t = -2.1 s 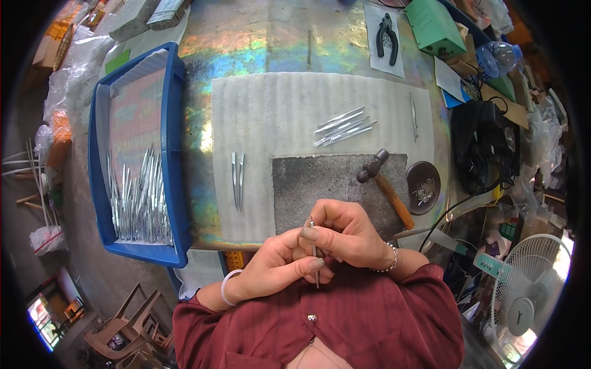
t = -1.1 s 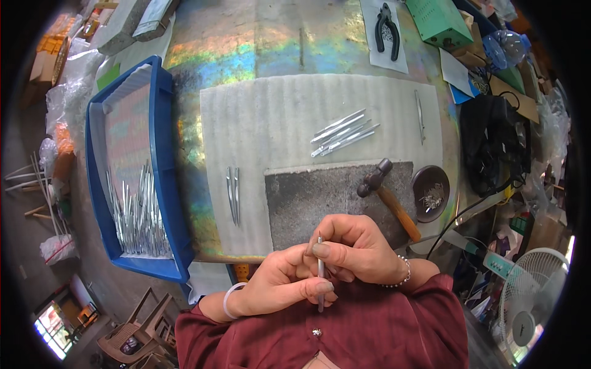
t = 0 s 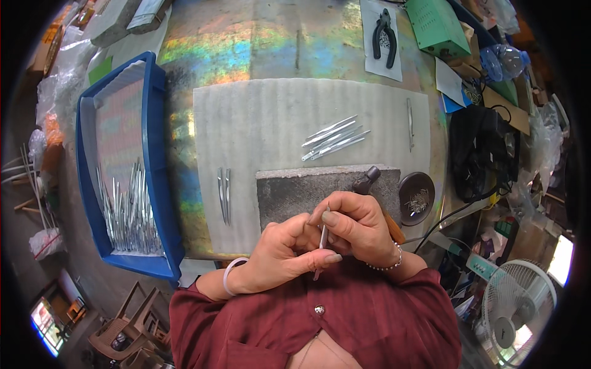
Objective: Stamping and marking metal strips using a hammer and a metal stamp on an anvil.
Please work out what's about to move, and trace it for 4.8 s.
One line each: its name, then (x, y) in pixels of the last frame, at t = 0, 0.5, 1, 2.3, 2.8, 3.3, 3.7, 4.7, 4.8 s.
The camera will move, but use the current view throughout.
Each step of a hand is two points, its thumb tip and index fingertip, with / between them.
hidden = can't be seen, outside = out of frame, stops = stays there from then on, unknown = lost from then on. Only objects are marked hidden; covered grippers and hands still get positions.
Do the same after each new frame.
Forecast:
tapered silver metal strip: (322, 244) (321, 243) (322, 241) (315, 250) (315, 252) (309, 260) (301, 268) stops
left hand: (333, 254)/(322, 244) (331, 256)/(312, 248) (324, 254)/(328, 244) (324, 262)/(313, 253) (315, 260)/(323, 254) (308, 269)/(318, 263) (306, 282)/(301, 274) (298, 283)/(277, 278) (296, 286)/(282, 281)
right hand: (328, 212)/(314, 220) (325, 215)/(314, 224) (315, 223)/(321, 227) (312, 227)/(308, 231) (310, 232)/(310, 233) (301, 241)/(302, 243) (293, 251)/(291, 252) (292, 254)/(287, 253) (291, 253)/(286, 253)

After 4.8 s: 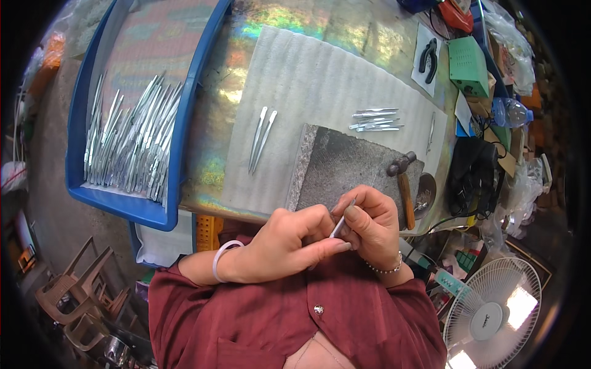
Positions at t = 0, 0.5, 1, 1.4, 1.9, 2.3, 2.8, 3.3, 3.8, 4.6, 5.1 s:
tapered silver metal strip: (336, 229) (329, 226) (308, 202) (219, 165) (256, 138) stops
left hand: (341, 247)/(323, 241) (334, 234)/(331, 236) (290, 204)/(302, 199) (225, 163)/(235, 160) (267, 128)/(255, 110) outside unknown
right hand: (349, 206)/(339, 208) (343, 202)/(341, 211) (343, 205)/(336, 198) (325, 231)/(322, 212) (327, 255)/(324, 243) (307, 273)/(307, 261) (313, 300)/(313, 290) (331, 295)/(331, 274) (331, 255)/(330, 241) (347, 249)/(348, 237) (381, 235)/(384, 215)

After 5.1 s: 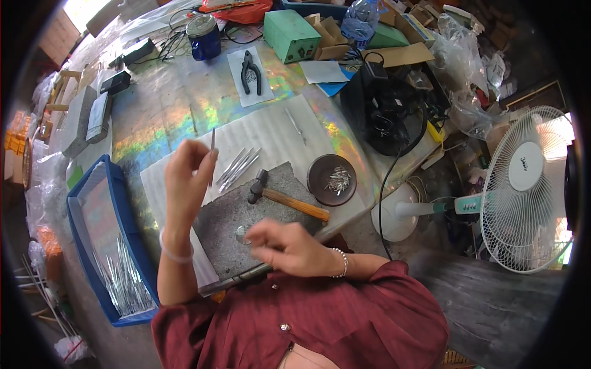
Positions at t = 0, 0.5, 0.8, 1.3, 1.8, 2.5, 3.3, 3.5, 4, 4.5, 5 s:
tapered silver metal strip: (212, 148) (229, 254) (213, 260) (218, 254) (225, 254) (214, 253) (211, 252) (212, 252) (210, 254) (201, 245) (205, 245)
tiny metal pin: hidden hidden hidden hidden hidden hidden hidden hidden hidden (247, 233) (230, 258)
left hand: (216, 159)/(208, 162) (233, 256)/(226, 249) (213, 261)/(215, 254) (223, 254)/(221, 247) (230, 253)/(230, 247) (229, 252)/(229, 247) (230, 251)/(228, 247) (229, 251)/(227, 246) (228, 254)/(228, 249) (205, 250)/(213, 244) (206, 250)/(217, 245)
right hand: (258, 255)/(253, 239) (254, 242)/(251, 237) (248, 267)/(243, 262) (288, 209)/(281, 190) (287, 202)/(280, 191) (285, 201)/(281, 190) (337, 176)/(338, 172) (335, 182)/(337, 177) (334, 172)/(335, 168) (257, 237)/(251, 229) (238, 255)/(230, 245)

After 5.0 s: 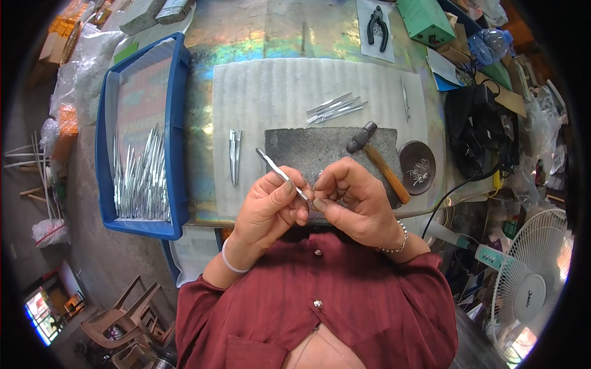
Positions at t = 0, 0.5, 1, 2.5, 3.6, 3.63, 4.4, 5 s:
tapered silver metal strip: (283, 175) (267, 187) (265, 171) (285, 179) (326, 195) (327, 196) (329, 193) (332, 193)
ball-peen hammer with wooden handle: (380, 161) (380, 161) (380, 160) (369, 169) (352, 205) (359, 198) (388, 230) (477, 333)
tiny metal pin: (311, 202) (313, 197) (296, 189) (318, 186) hidden hidden hidden hidden
left hand: (283, 181)/(297, 181) (297, 198)/(301, 190) (269, 175)/(278, 175) (307, 184)/(312, 181) (319, 200)/(322, 193) (318, 196)/(322, 191) (318, 190)/(324, 187) (315, 190)/(322, 188)
right hand: (321, 203)/(321, 188) (318, 205)/(322, 186) (372, 165)/(378, 143) (354, 181)/(357, 156) (340, 223)/(339, 195) (349, 220)/(349, 188) (383, 246)/(383, 214) (397, 279)/(395, 257)

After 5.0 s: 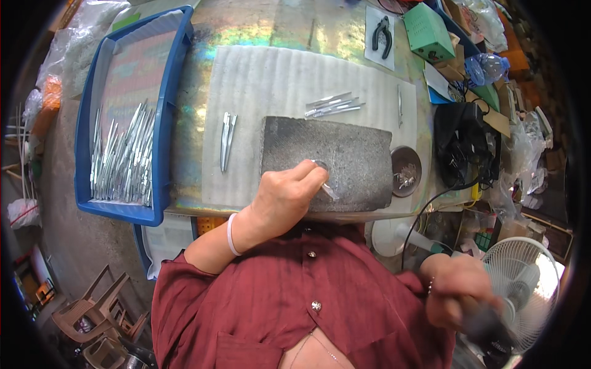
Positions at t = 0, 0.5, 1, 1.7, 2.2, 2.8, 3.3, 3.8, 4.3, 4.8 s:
tapered silver metal strip: (325, 186) (320, 189) (270, 147) (285, 145) (288, 149) (293, 163) (319, 192) (324, 187) stops
ball-peen hammer with wooden handle: (473, 315) (387, 227) (360, 166) (349, 169) (352, 173) (354, 173) (361, 192) (383, 203) (386, 224) (382, 228)
left hand: (307, 183)/(316, 181) (308, 183)/(314, 180) (287, 159)/(298, 165) (297, 160)/(304, 167) (308, 171)/(310, 166) (308, 174)/(310, 173) (307, 191)/(319, 179) (312, 184)/(316, 181) (310, 183)/(318, 180) (309, 180)/(317, 178)
right hand: (392, 270)/(392, 248) (384, 238)/(387, 203) (363, 183)/(366, 154) (353, 186)/(355, 157) (350, 186)/(355, 160) (348, 184)/(352, 167) (336, 213)/(339, 187) (374, 228)/(379, 192) (380, 240)/(387, 205) (391, 239)/(392, 209)

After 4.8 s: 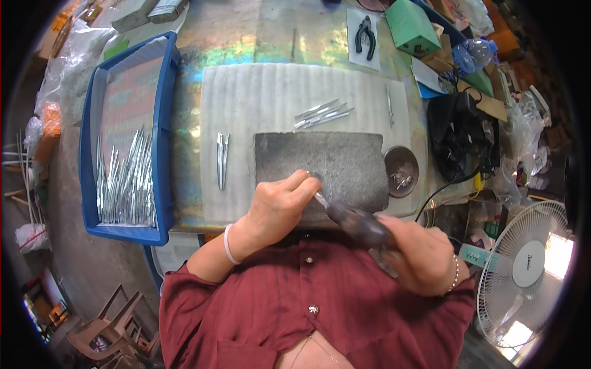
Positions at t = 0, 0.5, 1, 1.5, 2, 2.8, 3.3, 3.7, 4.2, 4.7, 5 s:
tapered silver metal strip: (319, 196) (267, 158) (264, 189) (280, 195) (318, 195) (325, 200) (312, 214) (316, 210) (327, 217) (324, 215) (322, 217)
silver metal strip with small knob: (390, 105) (390, 105) (400, 110) (413, 116) (328, 192) (333, 199) (317, 216) (320, 212) (331, 219) stops
ball-peen hammer with wooden handle: (379, 235) (361, 170) (352, 170) stops
left hand: (307, 188)/(314, 186) (285, 170)/(296, 172) (271, 189)/(283, 189) (281, 186)/(294, 179) (315, 202)/(314, 196) (316, 211)/(314, 204) (319, 206)/(312, 206) (329, 192)/(316, 196) (343, 194)/(330, 202) (340, 189)/(329, 199) (330, 211)/(325, 204)
right hand: (389, 246)/(388, 216) (364, 186)/(366, 160) (393, 102)/(400, 94) (410, 121)/(410, 120) (334, 201)/(333, 190) (322, 207)/(330, 194) (325, 189)/(330, 194) (330, 159)/(333, 172) (348, 168)/(349, 180) stops

